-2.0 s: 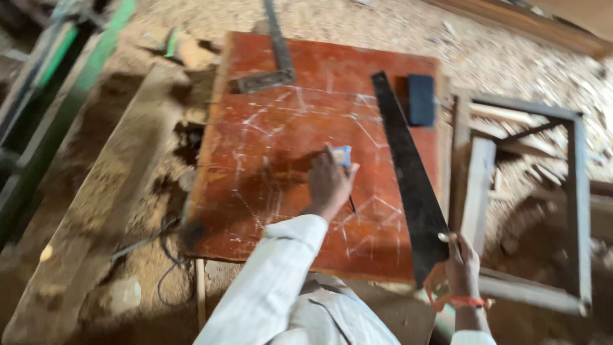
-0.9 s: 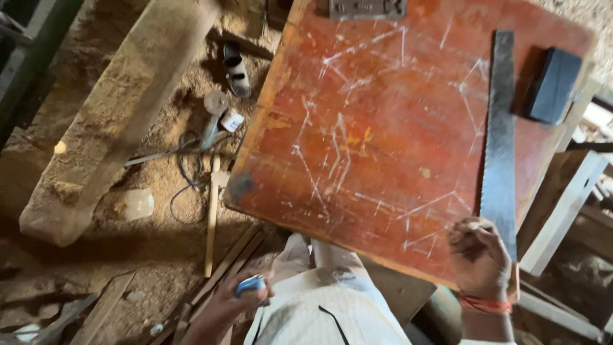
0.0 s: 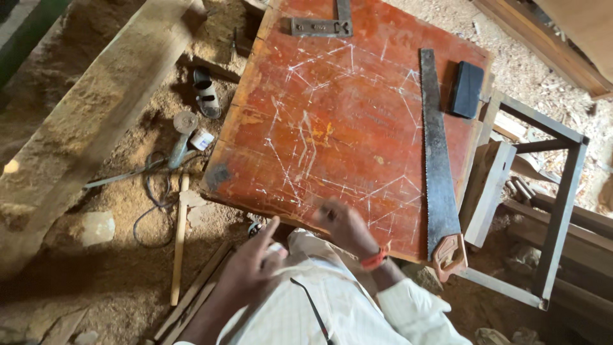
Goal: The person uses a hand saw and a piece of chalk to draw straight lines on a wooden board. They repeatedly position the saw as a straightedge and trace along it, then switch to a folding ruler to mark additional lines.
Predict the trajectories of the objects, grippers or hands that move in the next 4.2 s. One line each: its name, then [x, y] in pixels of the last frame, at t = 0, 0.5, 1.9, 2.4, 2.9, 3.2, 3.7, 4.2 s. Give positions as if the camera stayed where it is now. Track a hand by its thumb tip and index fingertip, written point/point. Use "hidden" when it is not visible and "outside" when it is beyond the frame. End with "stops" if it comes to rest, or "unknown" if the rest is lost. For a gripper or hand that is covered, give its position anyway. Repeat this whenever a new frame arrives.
blue and white tape measure: [275, 251] [271, 260] [314, 264] [239, 192] [251, 175] [251, 171] [253, 171] [259, 172]
left hand: [283, 252]/[272, 215] [283, 254]/[270, 232] [330, 268]/[303, 217] [260, 194]/[254, 193] [259, 175]/[255, 170] [259, 173]/[256, 170] [262, 171]/[258, 167] [266, 172]/[259, 172]
right hand: [316, 216]/[316, 207] [322, 171]/[317, 146] [322, 256]/[318, 254] [324, 163]/[320, 158] [305, 149]/[304, 144] stops

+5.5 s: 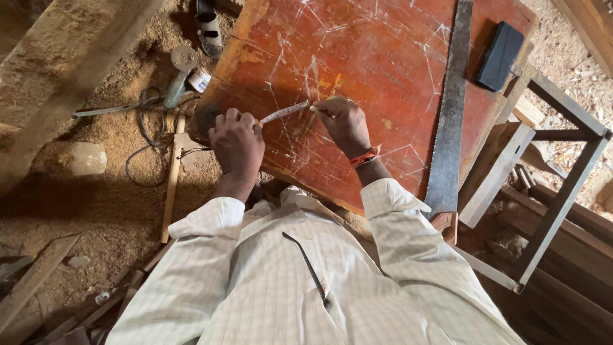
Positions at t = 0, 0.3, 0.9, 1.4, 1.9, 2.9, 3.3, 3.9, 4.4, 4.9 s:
blue and white tape measure: [253, 123] [253, 122] [240, 104] [241, 106] [243, 107] [243, 104] [243, 104] [257, 155] [261, 160] [262, 160]
piece of white chalk: [313, 108] [312, 108] [320, 104] [319, 100] [317, 98] [304, 89] [304, 88] [369, 130] [340, 135] [338, 139]
left hand: [257, 123]/[251, 124] [258, 122]/[252, 125] [248, 107]/[241, 105] [251, 106]/[243, 103] [252, 105]/[244, 103] [250, 106]/[242, 106] [248, 107]/[241, 106] [263, 156]/[257, 155] [266, 158]/[262, 158] [266, 159]/[262, 159]
right hand: [317, 111]/[316, 104] [316, 113]/[314, 106] [320, 105]/[323, 100] [320, 103]/[322, 98] [319, 101]/[322, 96] [307, 90]/[307, 87] [308, 92]/[307, 88] [370, 133]/[371, 130] [345, 139]/[345, 134] [340, 142]/[340, 137]

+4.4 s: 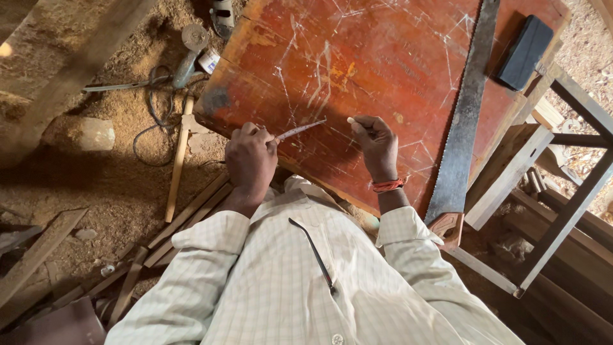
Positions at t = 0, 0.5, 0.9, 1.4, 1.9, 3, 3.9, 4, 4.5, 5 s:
hand saw with orange handle: [465, 113] [465, 113] [465, 113] [465, 113] [465, 113] [456, 138] [328, 156] stops
blue and white tape measure: [267, 141] [268, 141] [267, 140] [266, 140] [265, 140] [437, 136] [452, 133] stops
piece of white chalk: [351, 121] [348, 125] [328, 124] [328, 126] [400, 119] hidden hidden hidden hidden hidden
left hand: [273, 140]/[269, 139] [273, 140]/[269, 141] [273, 139]/[268, 140] [274, 138]/[268, 140] [274, 138]/[267, 140] [447, 107]/[428, 111] [330, 115]/[312, 73] [331, 116]/[313, 74] [333, 123]/[315, 74] [338, 126]/[323, 77]
right hand: [355, 126]/[355, 120] [350, 128]/[350, 122] [331, 129]/[332, 124] [331, 131]/[331, 128] [404, 129]/[407, 120] [459, 219]/[445, 228] [361, 235]/[363, 247] [361, 235]/[362, 247] [354, 238]/[357, 253] [351, 240]/[355, 255]

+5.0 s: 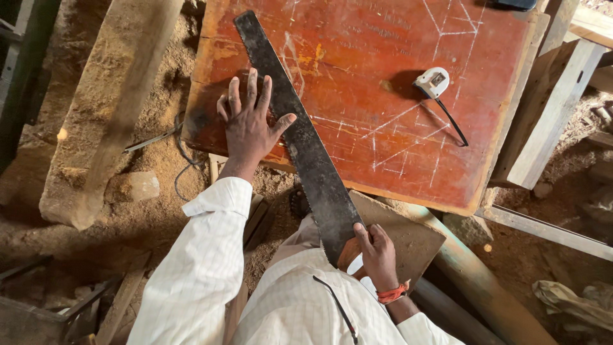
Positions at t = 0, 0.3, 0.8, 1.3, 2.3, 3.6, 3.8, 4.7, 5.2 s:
hand saw with orange handle: [304, 146] [305, 147] [305, 145] [303, 143] [301, 140] [297, 142] [294, 142] [289, 136] [291, 137]
piece of white chalk: hidden hidden hidden hidden hidden hidden hidden [266, 64] [310, 114]
left hand: [294, 117]/[267, 77] [295, 119]/[267, 79] [296, 118]/[268, 78] [295, 118]/[267, 76] [297, 116]/[266, 79] [293, 119]/[261, 82] [290, 119]/[259, 83] stops
right hand: [357, 226]/[369, 241] [359, 226]/[370, 241] [361, 224]/[370, 241] [360, 221]/[369, 237] [377, 213]/[373, 199] [384, 217]/[384, 205] [366, 182]/[366, 171] [271, 68]/[271, 65] [321, 113]/[320, 108]

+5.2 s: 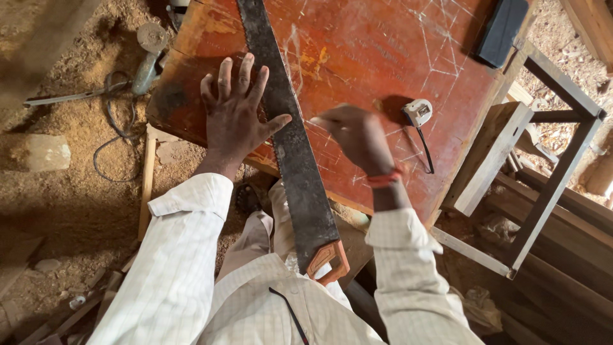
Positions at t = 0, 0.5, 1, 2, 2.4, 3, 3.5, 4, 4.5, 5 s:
hand saw with orange handle: [292, 139] [293, 146] [381, 173] [402, 146] [407, 94] [267, 89] [258, 104] [289, 78] [272, 114] [273, 114]
piece of white chalk: [315, 121] [334, 238] [449, 240] hidden hidden [283, 187] [291, 194] [275, 190] hidden hidden
left hand: [290, 119]/[263, 68] [290, 116]/[265, 66] [199, 139]/[192, 108] [250, 203]/[259, 200] [215, 202]/[220, 197] [256, 106]/[232, 95] [234, 129]/[231, 86] [258, 94]/[265, 60] [255, 115]/[265, 88] [275, 116]/[302, 85]
right hand: [327, 122]/[327, 118] [339, 231]/[333, 232] [463, 240]/[448, 246] [465, 73]/[471, 77] [517, 126]/[509, 133] [300, 194]/[290, 189] [298, 198]/[287, 198] [286, 195]/[281, 195] [210, 172]/[202, 178] [204, 178]/[200, 168]

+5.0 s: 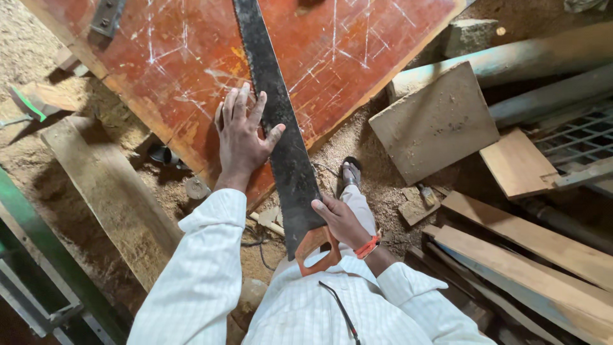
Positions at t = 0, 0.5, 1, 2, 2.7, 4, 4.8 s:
piece of white chalk: hidden hidden hidden hidden hidden [366, 206] [285, 98]
left hand: [283, 128]/[263, 96] [282, 134]/[259, 102] stops
right hand: [315, 204]/[307, 204] [317, 207]/[309, 209] [318, 207]/[307, 207] [322, 206]/[319, 213] [323, 206]/[327, 216] [373, 191]/[364, 194] [289, 97]/[292, 92]

